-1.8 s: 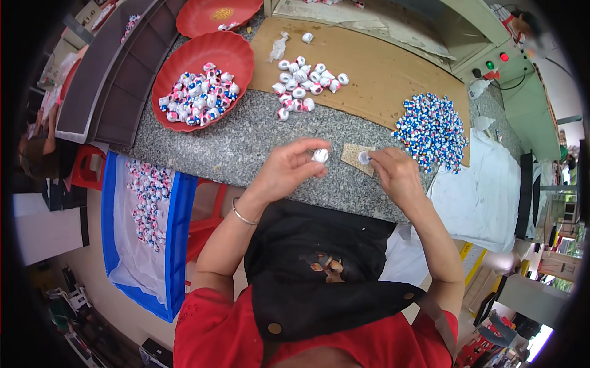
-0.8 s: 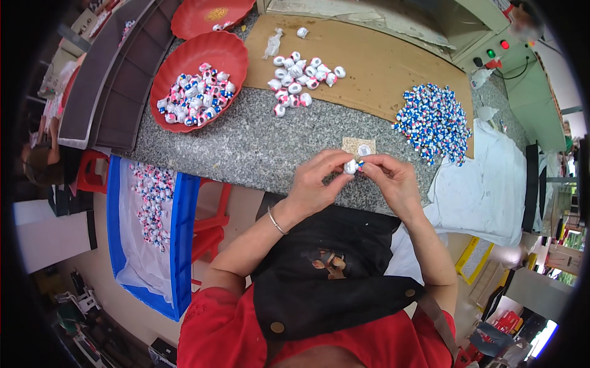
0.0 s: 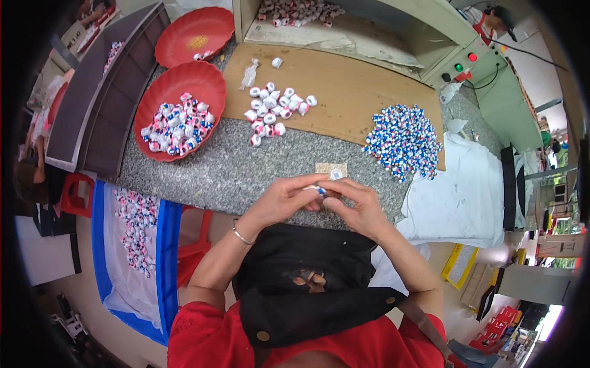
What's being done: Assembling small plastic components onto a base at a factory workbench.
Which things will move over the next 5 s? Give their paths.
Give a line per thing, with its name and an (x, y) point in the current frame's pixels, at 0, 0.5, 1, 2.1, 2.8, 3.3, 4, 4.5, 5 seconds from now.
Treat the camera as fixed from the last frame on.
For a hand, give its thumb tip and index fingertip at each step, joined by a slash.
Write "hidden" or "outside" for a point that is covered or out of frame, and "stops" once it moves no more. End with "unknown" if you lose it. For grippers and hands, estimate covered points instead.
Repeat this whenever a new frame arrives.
white and pink toy head: (311, 100) (311, 100) hidden (307, 188) (306, 188) (328, 192) (320, 187) hidden hidden
small blue and white toy part: hidden hidden hidden (366, 183) (350, 185) (336, 187) (328, 188) hidden hidden
white and pink toy head: (259, 130) (259, 130) (259, 130) (259, 130) (259, 130) (259, 130) (259, 130) (259, 130) (269, 142)
left hand: (310, 190)/(321, 180) (212, 119)/(209, 102) (324, 93)/(322, 90) (311, 199)/(314, 177) (308, 197)/(309, 178) (327, 201)/(331, 183) (315, 185)/(326, 179) (207, 135)/(202, 122) (265, 135)/(260, 124)
right hand: (330, 197)/(326, 186) (372, 154)/(367, 147) (384, 170)/(377, 165) (368, 187)/(367, 179) (342, 176)/(342, 172) (342, 190)/(337, 185) (343, 192)/(343, 185) (390, 179)/(390, 172) (366, 188)/(365, 182)

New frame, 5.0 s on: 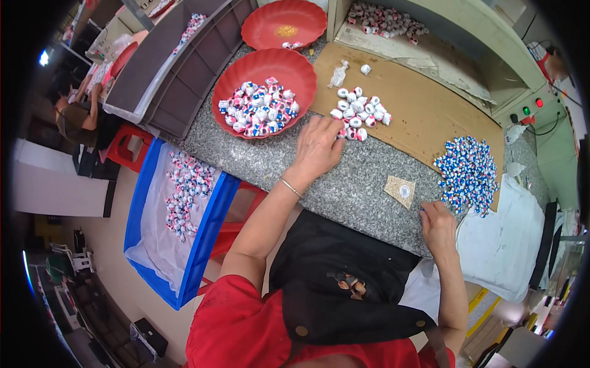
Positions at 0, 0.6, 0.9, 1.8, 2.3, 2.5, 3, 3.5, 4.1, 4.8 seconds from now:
white and pink toy head: (349, 145) (358, 164) (366, 180) (373, 199) (391, 204) (390, 211) (388, 208) (348, 93) hidden hidden
small blue and white toy part: hidden (425, 208) (421, 201) (407, 202) (398, 202) (398, 212) (394, 208) (357, 91) hidden hidden
left hand: (341, 138)/(339, 126) (359, 178)/(363, 159) (361, 188)/(369, 169) (370, 207)/(377, 190) (385, 210)/(391, 195) (384, 215)/(395, 203) (383, 205)/(394, 204) (349, 100)/(353, 90) (273, 33)/(268, 25) (351, 139)/(357, 131)
right hand: (423, 211)/(423, 204) (428, 213)/(428, 206) (422, 205)/(424, 199) (406, 193)/(407, 192) (402, 204)/(399, 201) (400, 214)/(398, 208) (394, 214)/(393, 208) (419, 197)/(429, 171) (440, 196)/(441, 188) (428, 208)/(427, 199)

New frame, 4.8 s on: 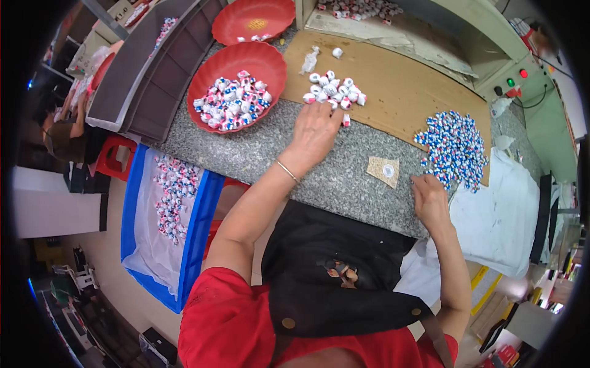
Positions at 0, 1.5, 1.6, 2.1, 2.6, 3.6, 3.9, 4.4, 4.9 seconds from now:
white and pink toy head: hidden (365, 181) (366, 179) (375, 196) (349, 168) hidden hidden hidden hidden
small blue and white toy part: hidden (392, 170) (394, 173) (383, 198) (358, 170) hidden hidden hidden hidden
white and pink toy head: (306, 122) (306, 122) (306, 122) (306, 122) (306, 122) (342, 167) (347, 183) (352, 184) (353, 181)
small blue and white toy part: hidden hidden hidden hidden hidden (411, 182) (411, 183) (412, 180) (391, 171)
left hand: (331, 124)/(337, 115) (364, 192)/(368, 173) (365, 191)/(368, 172) (370, 197)/(382, 187) (342, 170)/(352, 160) (341, 175)/(346, 160) (346, 191)/(354, 175) (350, 195)/(356, 175) (354, 193)/(357, 175)
right hand: (417, 189)/(414, 179) (395, 174)/(396, 168) (394, 179)/(393, 173) (385, 201)/(385, 193) (397, 192)/(398, 180) (414, 187)/(414, 178) (413, 186)/(412, 179) (414, 182)/(413, 176) (394, 174)/(394, 169)

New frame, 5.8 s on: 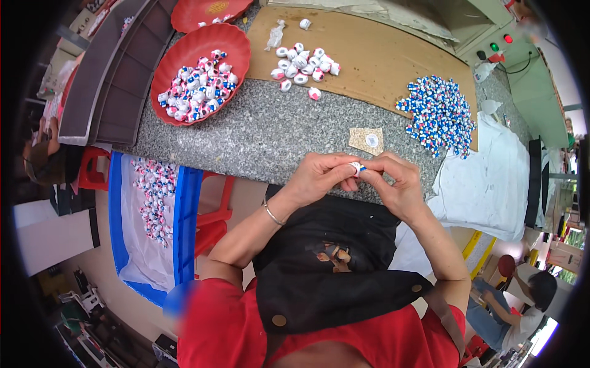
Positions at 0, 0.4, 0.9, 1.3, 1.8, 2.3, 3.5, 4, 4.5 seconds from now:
white and pink toy head: (355, 168) (313, 135) (216, 99) hidden hidden hidden hidden hidden hidden
small blue and white toy part: (362, 169) (325, 135) (227, 92) hidden hidden hidden hidden hidden hidden
white and pink toy head: (314, 94) (314, 94) (314, 94) (314, 94) (322, 116) (330, 141) (332, 149) (331, 146) (335, 144)
small blue and white toy part: hidden hidden hidden hidden (397, 109) hidden (373, 139) stops
left hand: (352, 168)/(363, 161) (319, 141)/(329, 135) (226, 104)/(218, 92) (251, 105)/(244, 91) (316, 105)/(319, 91) (317, 137)/(331, 128) (323, 152)/(338, 135) (323, 152)/(334, 130) (330, 154)/(334, 133)
right hand: (363, 172)/(363, 165) (383, 141)/(380, 130) (407, 120)/(404, 109) (416, 123)/(414, 110) (402, 111)/(399, 109) (396, 163)/(395, 154) (377, 141)/(376, 136) (378, 142)/(377, 136) (376, 140)/(379, 141)

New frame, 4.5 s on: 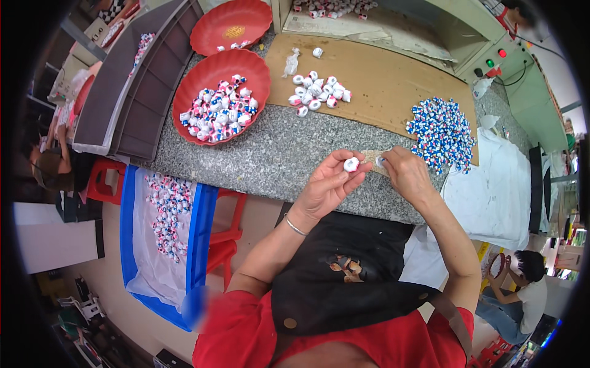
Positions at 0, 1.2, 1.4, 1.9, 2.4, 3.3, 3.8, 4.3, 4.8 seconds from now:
white and pink toy head: (351, 165) (355, 170) (356, 176) (355, 178) (358, 178) (389, 187) (387, 187) (360, 176) (346, 172)
small blue and white toy part: (382, 159) (382, 160) (383, 158) (383, 159) (381, 160) (392, 142) (391, 143) (392, 149) (388, 156)
left hand: (346, 174)/(349, 155) (344, 161)/(365, 158) (345, 163)/(363, 167) (345, 165)/(365, 171) (352, 179)/(361, 168) (386, 191)/(393, 176) (384, 192)/(395, 178) (361, 185)/(367, 169) (343, 179)/(350, 164)
right hand: (386, 161)/(389, 162) (385, 162)/(386, 159) (386, 162)/(386, 157) (385, 162)/(386, 158) (385, 161)/(385, 157) (392, 145)/(396, 139) (391, 147)/(394, 141) (394, 154)/(395, 147) (385, 164)/(385, 160)

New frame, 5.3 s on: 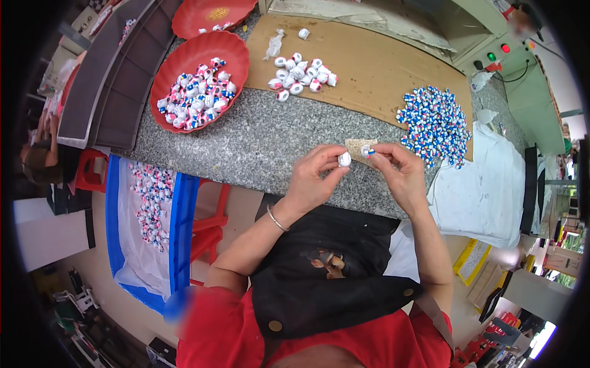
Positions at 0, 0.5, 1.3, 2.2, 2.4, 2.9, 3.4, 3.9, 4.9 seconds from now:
white and pink toy head: (344, 159) (353, 177) (284, 135) hidden hidden hidden hidden hidden hidden
small blue and white toy part: (371, 152) (361, 177) (296, 131) hidden hidden hidden hidden hidden hidden
white and pink toy head: (296, 89) (296, 89) (296, 89) hidden hidden (338, 171) (333, 166) (336, 165) (353, 175)
small blue and white toy part: hidden hidden hidden hidden (399, 155) (386, 154) (373, 153) (368, 160) (359, 176)
left hand: (343, 169)/(345, 149) (348, 178)/(361, 171) (290, 142)/(291, 123) (298, 94)/(301, 82) (292, 95)/(301, 84) (336, 181)/(344, 163) (331, 177)/(337, 154) (337, 178)/(339, 157) (351, 176)/(363, 171)
right hand: (373, 156)/(370, 150) (363, 182)/(361, 177) (377, 167)/(376, 161) (405, 129)/(400, 122) (400, 163)/(397, 155) (393, 172)/(389, 166) (379, 158)/(377, 152) (373, 156)/(371, 152) (360, 182)/(358, 176)

